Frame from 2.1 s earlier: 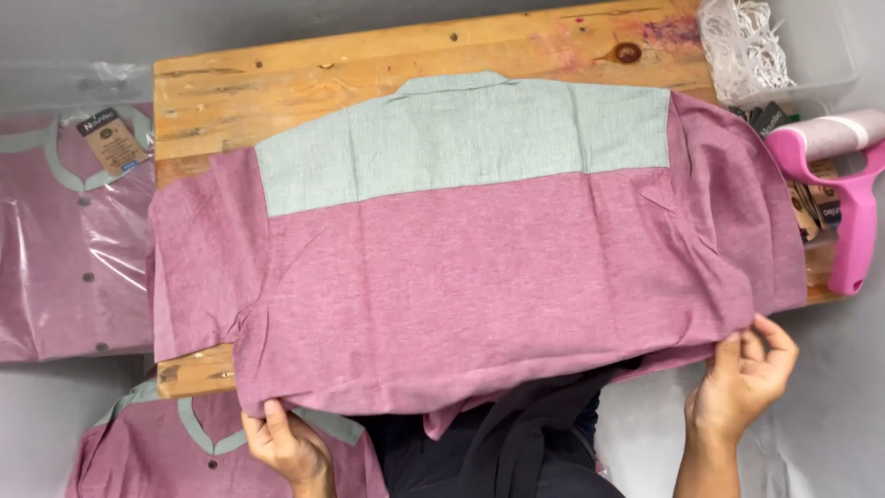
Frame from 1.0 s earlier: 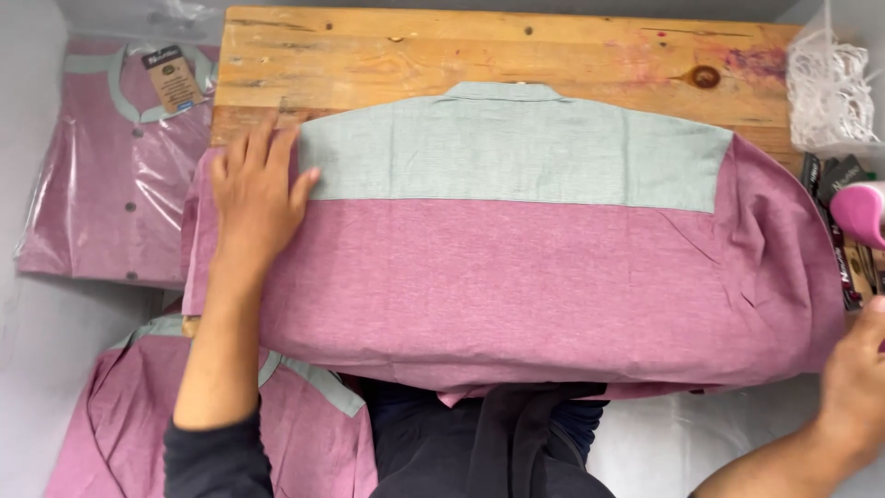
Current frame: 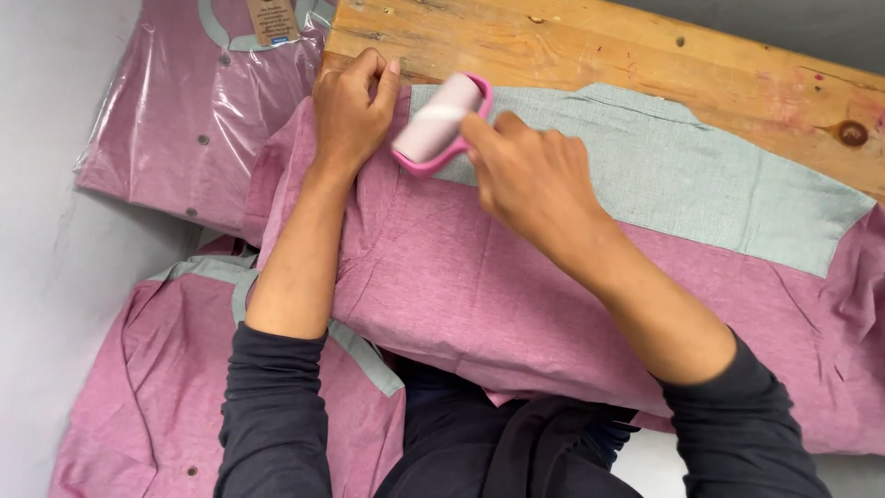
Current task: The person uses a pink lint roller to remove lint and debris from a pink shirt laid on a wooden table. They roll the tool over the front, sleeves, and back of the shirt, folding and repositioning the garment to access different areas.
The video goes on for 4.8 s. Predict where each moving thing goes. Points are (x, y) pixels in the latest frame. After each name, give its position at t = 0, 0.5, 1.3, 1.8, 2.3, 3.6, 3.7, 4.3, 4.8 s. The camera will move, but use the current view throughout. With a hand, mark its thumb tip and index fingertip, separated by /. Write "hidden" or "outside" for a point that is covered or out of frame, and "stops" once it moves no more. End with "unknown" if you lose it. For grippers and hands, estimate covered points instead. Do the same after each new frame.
pink lint roller: (448, 130) (626, 230) (726, 190) (570, 110) (838, 241) (547, 138) (491, 124) (869, 255) (736, 196)
left hand: (394, 67)/(384, 91) (414, 65)/(381, 104) (417, 82)/(392, 100) (418, 89)/(381, 105) (415, 87)/(382, 104) (387, 60)/(356, 106) (387, 60)/(357, 105) (411, 72)/(388, 92) (392, 76)/(373, 92)
right hand: (478, 158)/(483, 142) (654, 273)/(649, 234) (775, 220)/(768, 184) (615, 128)/(604, 104) outside (597, 155)/(586, 135) (524, 136)/(512, 117) outside (767, 259)/(792, 212)

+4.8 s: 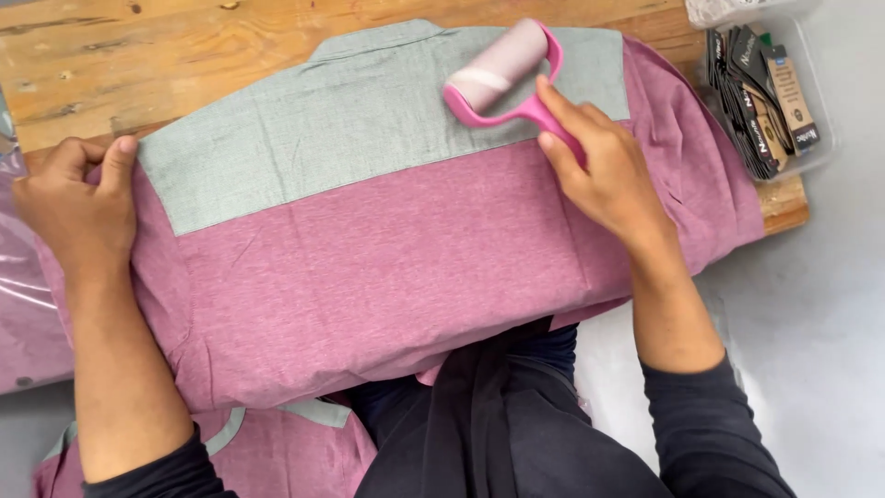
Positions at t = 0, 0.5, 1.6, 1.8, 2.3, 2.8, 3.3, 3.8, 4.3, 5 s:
pink lint roller: (514, 86) (667, 267) (608, 284) (509, 126) (520, 163) (512, 224) (455, 175) (594, 205) (505, 84) (600, 93)
right hand: (547, 140)/(546, 83) (705, 326)/(691, 278) (650, 342)/(636, 290) (537, 176)/(521, 135) (555, 223)/(542, 172) (559, 275)/(535, 236) (506, 223)/(482, 184) (637, 259)/(623, 215) (544, 132)/(532, 89) (625, 144)/(620, 105)

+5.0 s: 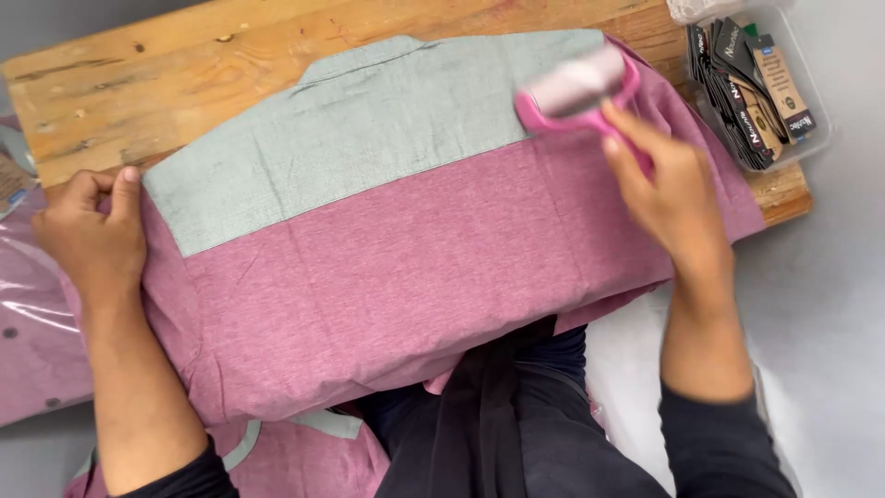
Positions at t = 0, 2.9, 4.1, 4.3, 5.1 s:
pink lint roller: (584, 97) (397, 283) (180, 181) (273, 182) (264, 84)
right hand: (611, 145)/(605, 107) (463, 294)/(413, 275) (244, 197)/(209, 173) (335, 195)/(299, 175) (323, 105)/(287, 82)

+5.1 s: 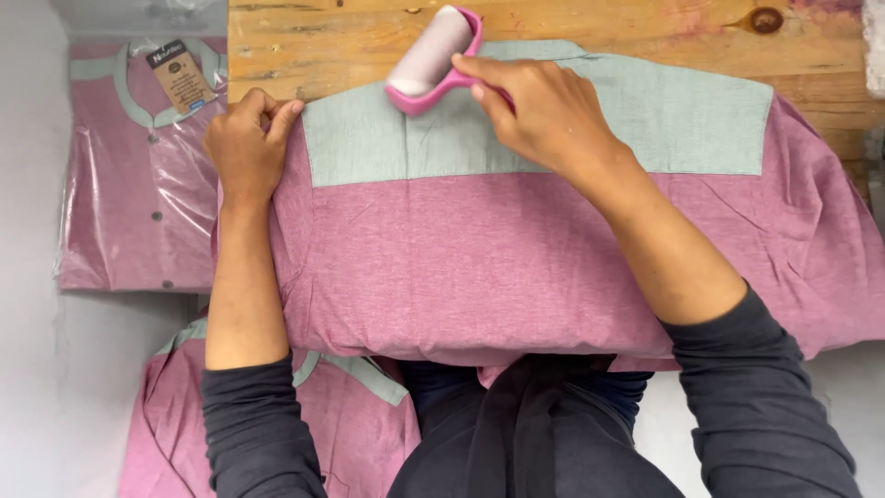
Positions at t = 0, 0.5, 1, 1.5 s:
pink lint roller: (441, 64) (741, 244) (646, 86) (865, 332)
left hand: (302, 99)/(275, 126) (292, 103)/(271, 130) (287, 100)/(265, 128) (283, 105)/(262, 129)
right hand: (486, 94)/(460, 67) (793, 293)/(774, 249) (683, 135)/(671, 96) (876, 395)/outside

